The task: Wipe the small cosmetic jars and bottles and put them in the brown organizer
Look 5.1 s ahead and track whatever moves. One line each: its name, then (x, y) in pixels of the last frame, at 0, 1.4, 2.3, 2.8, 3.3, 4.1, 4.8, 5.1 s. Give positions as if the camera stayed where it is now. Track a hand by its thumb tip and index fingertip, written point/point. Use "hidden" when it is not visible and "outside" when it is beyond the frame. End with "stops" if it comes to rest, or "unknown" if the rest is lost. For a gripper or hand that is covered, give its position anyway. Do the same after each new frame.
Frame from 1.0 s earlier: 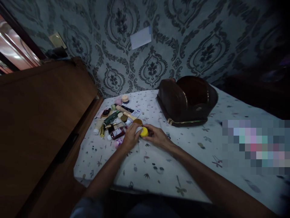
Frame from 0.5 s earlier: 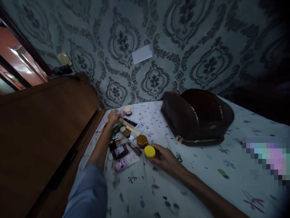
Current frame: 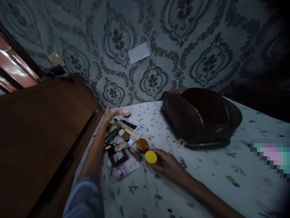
yellow-lidded jar: (151, 157) (158, 161) (155, 160) (163, 163) stops
pink-lidded jar: hidden (145, 165) (141, 155) (140, 153) stops
right hand: (152, 164)/(147, 152) (156, 171)/(150, 156) (155, 169)/(149, 155) (156, 171)/(154, 164) (157, 173)/(154, 165) (158, 171)/(158, 167) (160, 172)/(152, 155) (159, 172)/(155, 162)

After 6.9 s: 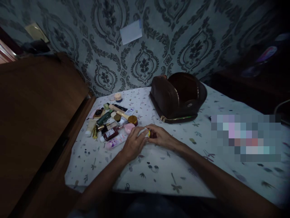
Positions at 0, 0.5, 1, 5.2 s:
left hand: (146, 138)/(150, 131) (144, 137)/(143, 126) (139, 135)/(142, 129) unknown

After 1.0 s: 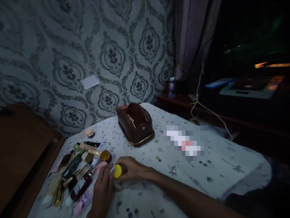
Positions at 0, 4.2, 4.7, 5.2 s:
white wipe: (113, 174) hidden (106, 172) (107, 174)

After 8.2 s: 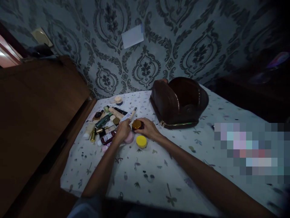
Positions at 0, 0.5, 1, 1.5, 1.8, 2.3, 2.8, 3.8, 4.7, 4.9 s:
white wipe: (129, 128) (129, 129) (132, 133) (131, 132) (128, 131) (127, 133) (131, 132) (137, 119) (133, 119) (134, 119)
left hand: (127, 125)/(132, 123) (125, 124)/(129, 122) (134, 137)/(132, 126) (135, 136)/(130, 124) (131, 137)/(127, 128) (129, 138)/(127, 130) (134, 135)/(131, 123) (139, 120)/(138, 118) (135, 119)/(135, 118) (134, 121)/(135, 119)
right hand: (135, 131)/(135, 120) (136, 130)/(135, 118) (138, 130)/(134, 119) (137, 130)/(135, 119) (138, 130)/(135, 119) (137, 130)/(135, 120) (137, 131)/(136, 118) (138, 133)/(139, 112) (141, 129)/(138, 117) (140, 129)/(140, 119)

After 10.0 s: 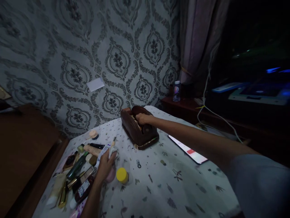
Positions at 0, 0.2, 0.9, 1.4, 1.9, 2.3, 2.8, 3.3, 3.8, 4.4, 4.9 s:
pink-lidded jar: (111, 175) (111, 175) (107, 171) (115, 156) (122, 157) (119, 159) (119, 157) (119, 155) (117, 158) (116, 162) (115, 160)
white wipe: (113, 152) (109, 152) (98, 154) (105, 156) (118, 155) (113, 156) (113, 158) (113, 156) (110, 156) (109, 157) (108, 158)
left hand: (116, 151)/(116, 152) (113, 149)/(113, 153) (97, 149)/(97, 154) (102, 151)/(103, 151) (118, 158)/(119, 154) (115, 156)/(115, 152) (113, 159)/(115, 156) (114, 158)/(116, 159) (111, 156)/(114, 160) (110, 156)/(113, 162) (108, 155)/(112, 164)

